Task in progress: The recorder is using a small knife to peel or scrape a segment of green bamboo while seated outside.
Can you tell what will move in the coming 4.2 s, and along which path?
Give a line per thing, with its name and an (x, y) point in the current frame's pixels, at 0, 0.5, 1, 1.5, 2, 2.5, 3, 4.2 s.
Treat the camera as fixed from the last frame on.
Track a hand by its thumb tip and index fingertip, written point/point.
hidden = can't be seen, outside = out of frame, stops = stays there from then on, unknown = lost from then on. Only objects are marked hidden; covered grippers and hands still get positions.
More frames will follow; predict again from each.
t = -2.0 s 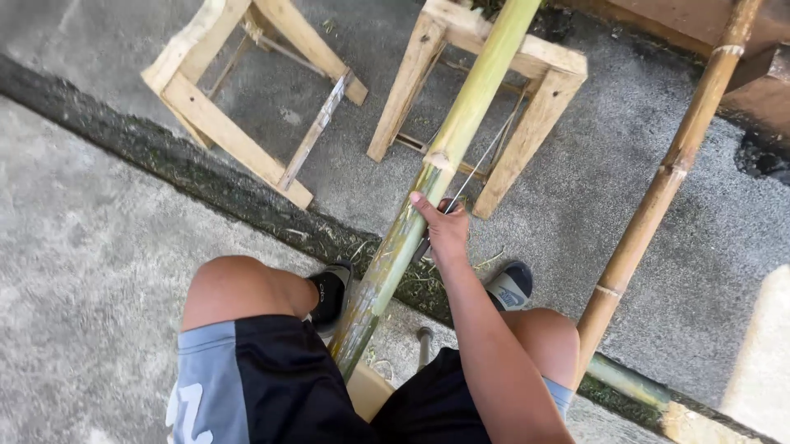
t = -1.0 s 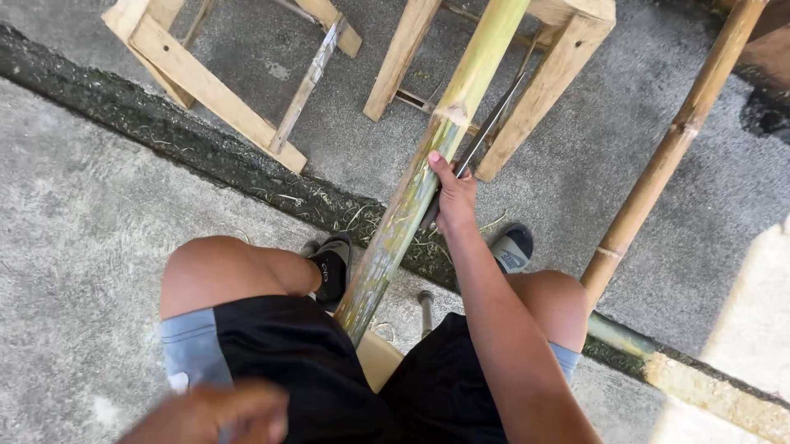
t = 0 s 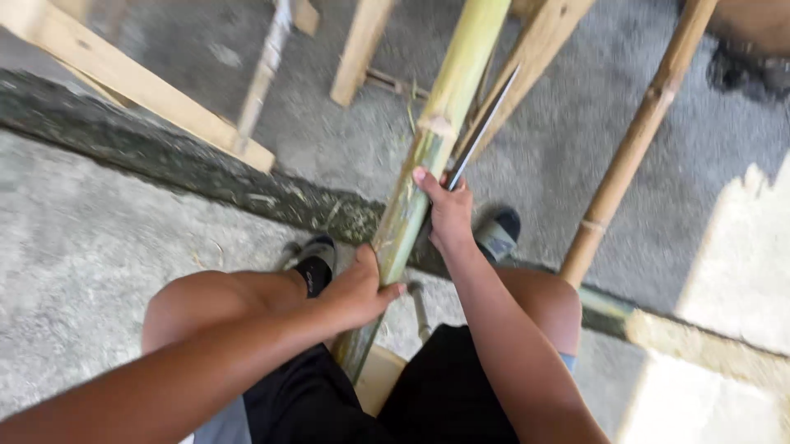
green bamboo pole: (426, 160) (424, 165) (425, 162) (423, 194) (425, 179) (425, 202) (423, 215) (425, 194)
small knife: (470, 146) (460, 173) (467, 209) (401, 307) (397, 305) (400, 301) (402, 300) (417, 249)
left hand: (402, 287)/(369, 261) (405, 284)/(372, 260) (405, 294)/(366, 262) (392, 272)/(381, 270) (394, 269)/(381, 259) (404, 265)/(391, 250) (407, 260)/(393, 255) (420, 200)/(408, 200)
right hand: (418, 175)/(435, 181) (414, 178)/(426, 182) (440, 234)/(442, 243) (392, 317)/(426, 320) (382, 314)/(419, 314) (379, 311)/(414, 309) (381, 307)/(415, 307) (401, 259)/(432, 270)

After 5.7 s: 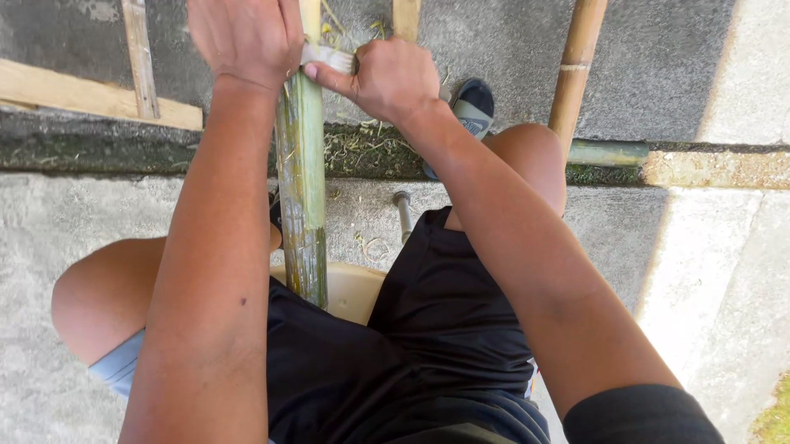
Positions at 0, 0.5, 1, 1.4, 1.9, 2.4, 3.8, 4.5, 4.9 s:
green bamboo pole: hidden hidden (298, 152) (301, 139) (302, 152) (302, 150) (292, 140) (296, 131) (293, 138)
small knife: (331, 58) (333, 17) (320, 73) (334, 257) (337, 275) (334, 252) (318, 48) (320, 238) (325, 256)
right hand: (308, 77)/(373, 90) (308, 39)/(374, 58) (304, 96)/(364, 111) (325, 279)/(376, 270) (326, 293)/(375, 274) (321, 271)/(372, 256) (302, 71)/(366, 97) (304, 250)/(352, 248) (312, 275)/(361, 262)

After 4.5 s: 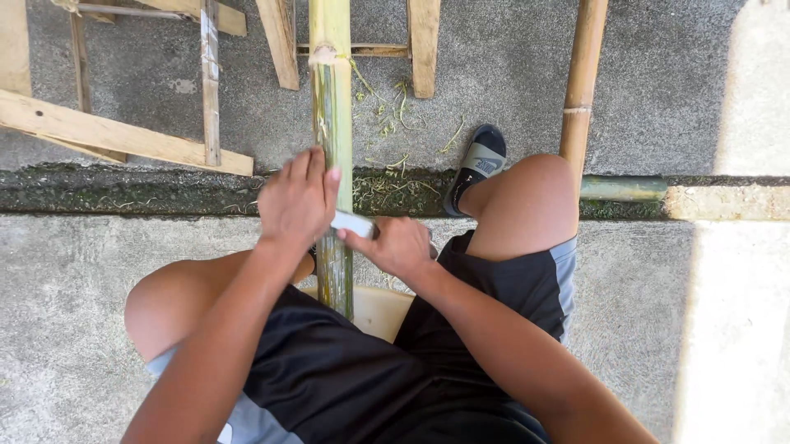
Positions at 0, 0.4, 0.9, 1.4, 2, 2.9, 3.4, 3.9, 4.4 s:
green bamboo pole: (333, 136) (330, 141) (330, 147) (326, 147) (331, 138) (338, 137) (344, 143) (342, 140) (338, 171)
small knife: (353, 223) (357, 240) (360, 236) (354, 237) (358, 206) (358, 172) (360, 166) (360, 160) (358, 145)
left hand: (332, 166)/(314, 146) (333, 207)/(312, 184) (335, 200)/(313, 177) (328, 195)/(306, 176) (334, 164)/(310, 144) (332, 123)/(308, 112) (334, 115)/(310, 101) (334, 111)/(311, 99) (333, 99)/(309, 81)
right hand: (339, 232)/(382, 237) (347, 257)/(391, 251) (347, 254)/(390, 246) (343, 248)/(385, 239) (347, 221)/(391, 219) (346, 185)/(391, 188) (346, 181)/(392, 187) (344, 177)/(391, 182) (344, 170)/(391, 177)

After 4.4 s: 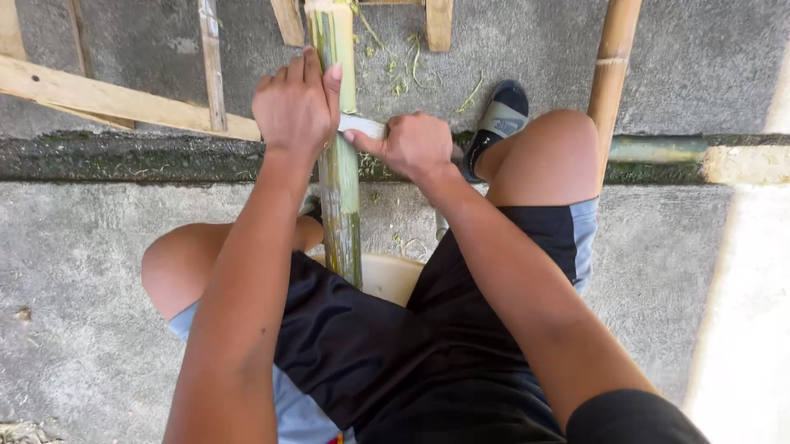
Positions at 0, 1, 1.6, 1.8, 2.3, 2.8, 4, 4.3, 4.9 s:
green bamboo pole: (342, 154) (330, 150) (333, 152) (335, 148) (336, 146) (334, 151) (343, 129) (337, 130) (335, 131)
small knife: (362, 127) (356, 108) (356, 83) (357, 81) (360, 83) (357, 77) (367, 183) (359, 152) (358, 147)
left hand: (334, 78)/(309, 61) (324, 41)/(297, 24) (325, 16)/(301, 8) (326, 13)/(305, 7) (329, 16)/outside (327, 1)/outside (340, 144)/(318, 123) (333, 108)/(308, 84) (328, 91)/(300, 69)
right hand: (347, 153)/(397, 160) (340, 116)/(396, 131) (341, 93)/(394, 109) (340, 91)/(394, 107) (341, 94)/(396, 108) (341, 85)/(393, 104) (354, 198)/(400, 200) (348, 169)/(395, 172) (344, 153)/(393, 159)

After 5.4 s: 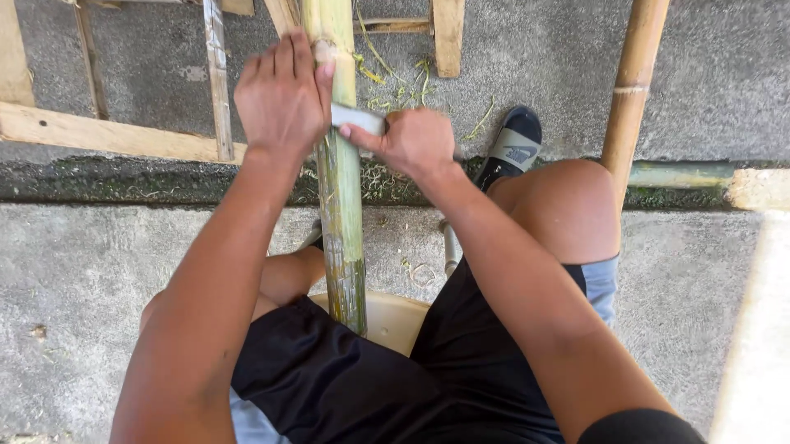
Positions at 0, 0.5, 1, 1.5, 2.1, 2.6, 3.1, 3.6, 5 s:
green bamboo pole: (338, 160) (341, 165) (344, 169) (343, 162) (353, 190) (334, 155) (338, 143) stops
small knife: (358, 120) (357, 109) (361, 95) (357, 90) (339, 145) (371, 282) (370, 257) (369, 260) (361, 179)
left hand: (325, 69)/(296, 39) (324, 47)/(293, 17) (328, 34)/(297, 3) (347, 8)/(316, 1) (335, 208)/(304, 161) (345, 266)/(332, 238) (346, 222)/(324, 202) (347, 221)/(323, 197) (333, 130)/(307, 109)
right hand: (342, 142)/(396, 152) (341, 125)/(397, 139) (342, 110)/(397, 125) (341, 98)/(385, 135) (357, 183)/(391, 188) (359, 297)/(399, 276) (352, 274)/(396, 260) (352, 274)/(394, 261) (342, 202)/(389, 200)

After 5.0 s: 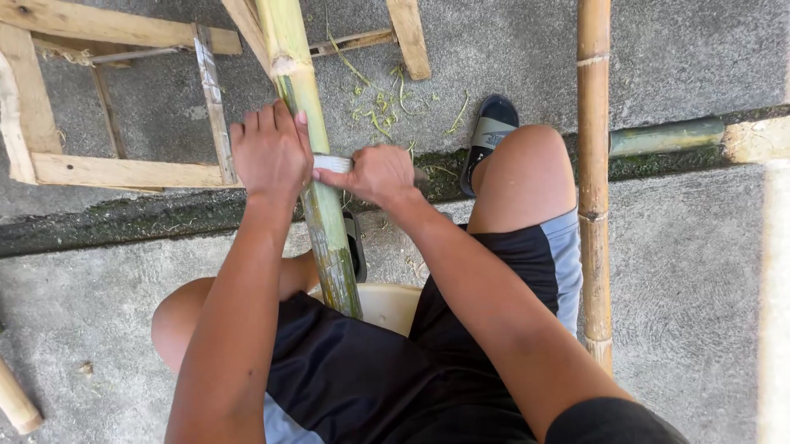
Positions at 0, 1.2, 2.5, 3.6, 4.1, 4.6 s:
green bamboo pole: (311, 142) (319, 139) (313, 131) (329, 185) (327, 168) (328, 160)
small knife: (333, 164) (343, 164) (333, 145) (357, 121) (362, 123) (351, 274)
left hand: (301, 121)/(279, 108) (310, 115)/(282, 96) (300, 94)/(271, 62) (340, 87)/(318, 42) (354, 235)/(315, 222) (370, 305)/(366, 262)
right hand: (317, 184)/(364, 184) (326, 178)/(370, 173) (317, 159)/(364, 159) (342, 107)/(358, 142) (372, 150)/(379, 192) (355, 288)/(392, 268)

